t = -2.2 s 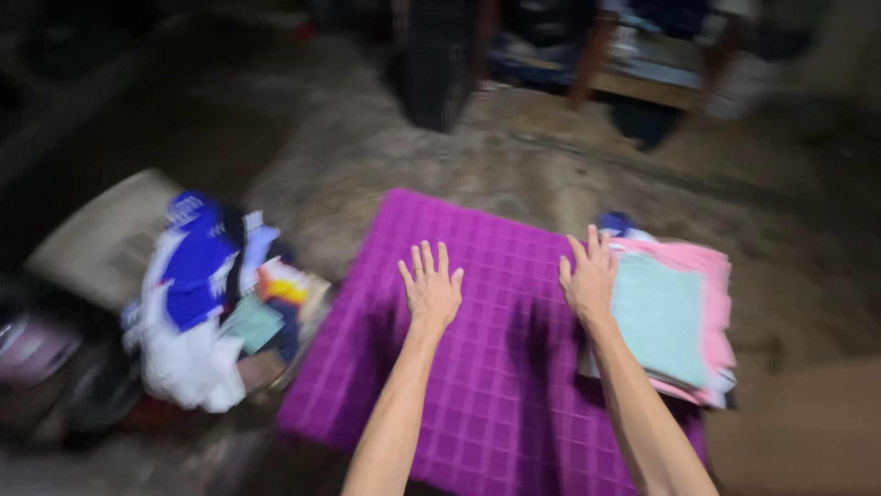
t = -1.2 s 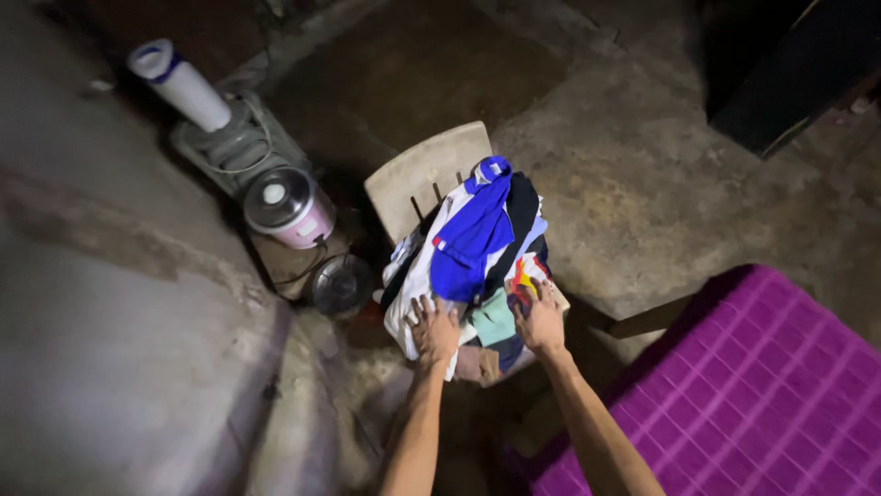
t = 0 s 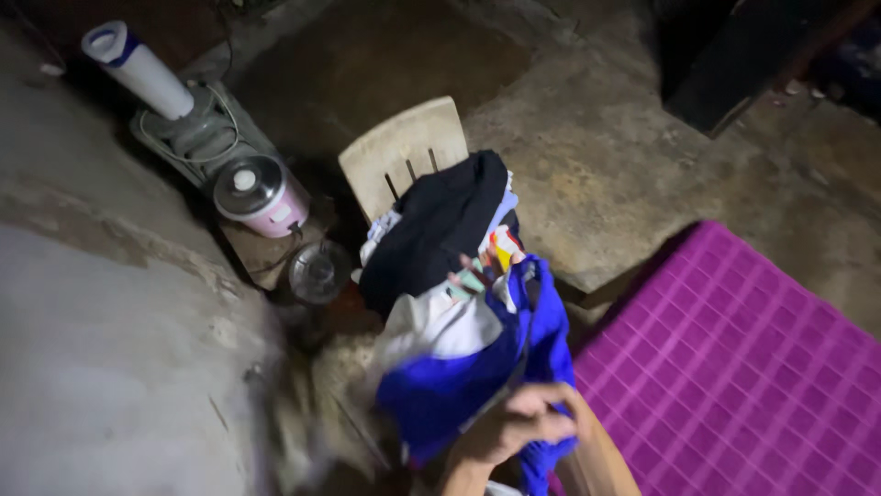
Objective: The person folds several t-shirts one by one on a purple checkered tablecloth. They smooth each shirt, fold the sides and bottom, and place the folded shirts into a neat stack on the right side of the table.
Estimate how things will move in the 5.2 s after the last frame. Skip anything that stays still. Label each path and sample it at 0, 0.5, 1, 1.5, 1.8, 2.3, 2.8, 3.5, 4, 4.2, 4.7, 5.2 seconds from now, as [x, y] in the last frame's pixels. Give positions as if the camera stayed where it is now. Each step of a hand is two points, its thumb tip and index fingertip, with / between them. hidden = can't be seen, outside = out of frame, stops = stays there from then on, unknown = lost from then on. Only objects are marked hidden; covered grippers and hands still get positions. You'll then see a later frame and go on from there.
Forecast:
white Adidas t-shirt with blue sleeves: [475, 361] outside outside outside outside outside [718, 428] outside outside outside outside [804, 440]
left hand: [563, 423]/[566, 426] [636, 416]/[638, 400] outside outside/[841, 488] outside outside [594, 386]/[564, 360] [718, 364]/[713, 325] [824, 243]/[837, 207] outside [715, 312]/[731, 281] [608, 382]/[598, 375]
right hand: [520, 256]/[482, 241] [582, 463]/[556, 426] outside outside outside outside outside outside outside outside outside outside

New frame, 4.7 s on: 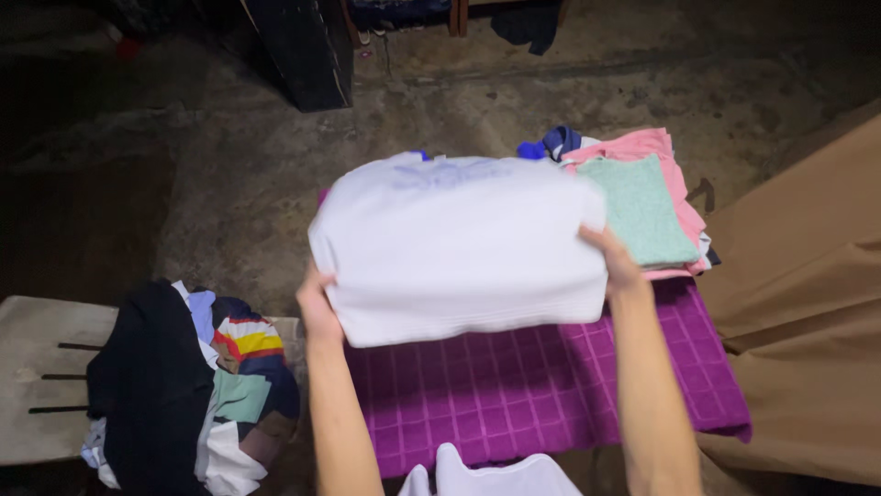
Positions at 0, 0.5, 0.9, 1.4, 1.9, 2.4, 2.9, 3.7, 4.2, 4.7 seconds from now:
white Adidas t-shirt with blue sleeves: [461, 248] [458, 288] [469, 309] [472, 323] [469, 307] [466, 301] [468, 305] [480, 313] stops
left hand: [329, 273]/[332, 239] [369, 360]/[367, 360] [369, 404]/[366, 394] [375, 388]/[361, 392] [330, 234]/[337, 251] [312, 226]/[307, 230] [330, 280]/[329, 280] [441, 377]/[417, 353] [446, 443]/[394, 444] [401, 439]/[372, 429]
right hand: [583, 230]/[572, 207] [571, 323]/[566, 324] [597, 351]/[595, 348] [571, 351]/[592, 310] [508, 220]/[507, 199] [524, 215]/[548, 194] [527, 217]/[545, 194] [541, 365]/[540, 336] [585, 415]/[611, 387] [609, 399]/[617, 399]

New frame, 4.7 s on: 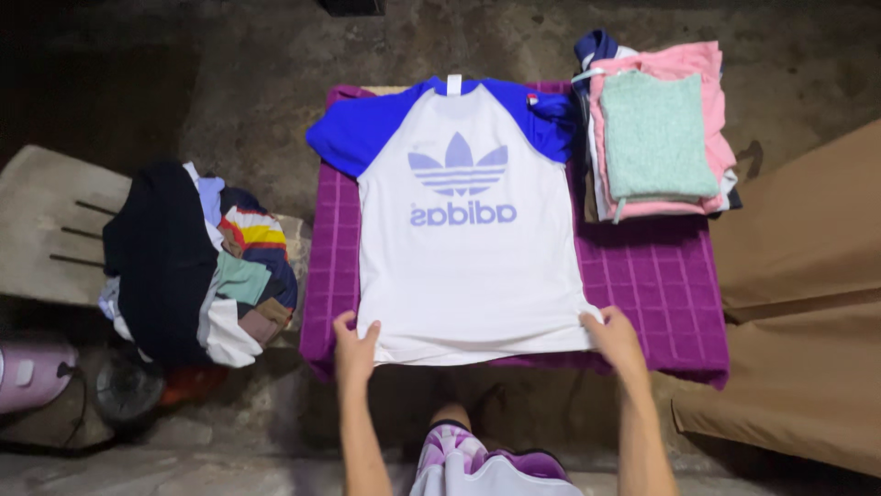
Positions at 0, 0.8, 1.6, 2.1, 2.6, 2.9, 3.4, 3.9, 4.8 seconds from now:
white Adidas t-shirt with blue sleeves: [465, 223] [452, 139] [441, 119] [451, 138] outside [458, 122] [455, 222] [448, 241] [444, 244]
left hand: [376, 320]/[351, 310] [349, 110]/[348, 121] [359, 127]/[344, 115] [377, 177]/[378, 183] outside [313, 144]/[310, 124] [355, 279]/[351, 276] [349, 304]/[323, 297] [346, 234]/[326, 209]
right hand: [584, 317]/[592, 320] [562, 81]/[560, 91] [532, 112]/[542, 105] [538, 162]/[538, 172] outside [617, 128]/[607, 113] [563, 270]/[564, 270] [560, 292]/[586, 267] [507, 231]/[511, 204]

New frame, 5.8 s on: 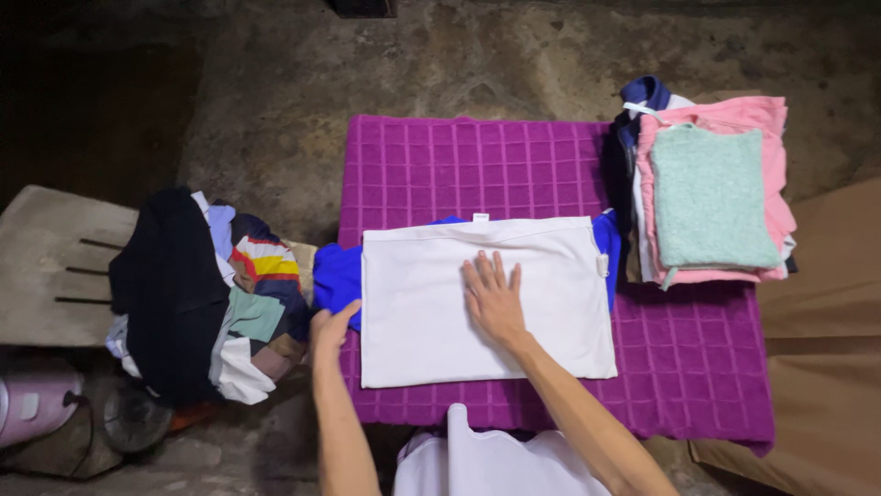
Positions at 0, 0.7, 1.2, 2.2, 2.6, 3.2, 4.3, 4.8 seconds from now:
white Adidas t-shirt with blue sleeves: [475, 300] [472, 294] [475, 294] [558, 275] [556, 276] [554, 287] [557, 290] [543, 254]
left hand: [355, 305]/[347, 308] [307, 290]/[303, 287] [354, 285]/[347, 289] [650, 301]/[640, 266] [561, 314]/[555, 287] [531, 355]/[511, 326] [498, 253]/[474, 254] [496, 203]/[473, 200]
right hand: [469, 292]/[468, 260] [454, 292]/[455, 263] [453, 291]/[455, 263] [632, 256]/[600, 244] [621, 261]/[594, 253] [570, 314]/[583, 312] [596, 240]/[602, 229] [583, 199]/[601, 185]

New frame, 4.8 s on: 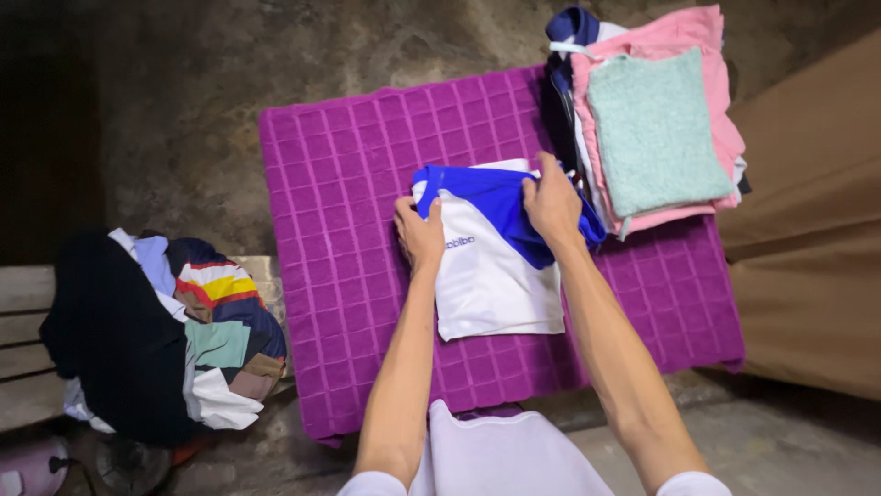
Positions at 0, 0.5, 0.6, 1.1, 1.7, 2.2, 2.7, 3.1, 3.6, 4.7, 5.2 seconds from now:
white Adidas t-shirt with blue sleeves: [496, 248] [491, 249] [498, 247] [505, 259] [419, 196] [418, 257] [424, 282] [433, 268] [429, 263] [437, 247] [366, 216]
left hand: [437, 203]/[413, 203] [485, 282]/[458, 253] [475, 286]/[446, 258] [483, 325]/[461, 322] [349, 223]/[344, 177] [392, 339]/[378, 312] [397, 352]/[357, 325] [406, 265]/[378, 244] unknown
right hand: [525, 182]/[542, 162] [516, 269]/[523, 239] [540, 272]/[558, 243] [539, 304]/[547, 295] [481, 166]/[477, 145] [479, 296]/[479, 286] [481, 294]/[492, 267] [472, 214]/[485, 206] [500, 199]/[502, 215] [426, 294]/[367, 300] [475, 281]/[449, 259]

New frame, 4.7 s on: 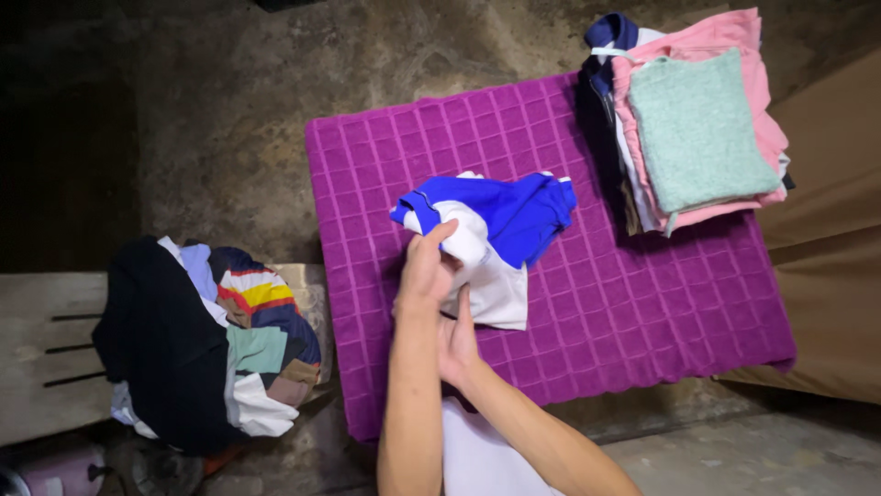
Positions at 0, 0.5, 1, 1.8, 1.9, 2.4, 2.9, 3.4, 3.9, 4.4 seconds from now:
white Adidas t-shirt with blue sleeves: [479, 241] [420, 208] [433, 136] [482, 284] [484, 292] [483, 290] [498, 296] [474, 234] [456, 207] [453, 205]
left hand: [451, 220]/[456, 214] [341, 170]/[349, 161] [346, 154]/[349, 123] [445, 349]/[384, 342] [448, 358]/[384, 353] [436, 352]/[388, 352] [422, 347]/[402, 320] [390, 230]/[369, 228] [384, 183]/[369, 186] [452, 203]/[424, 180]
right hand: [468, 287]/[408, 295] [524, 270]/[498, 249] [561, 129]/[543, 105] [583, 334]/[562, 324] [586, 349]/[564, 333] [581, 337]/[576, 314] [639, 336]/[606, 300] [560, 187]/[560, 193] [516, 147]/[524, 149] [461, 192]/[460, 162]

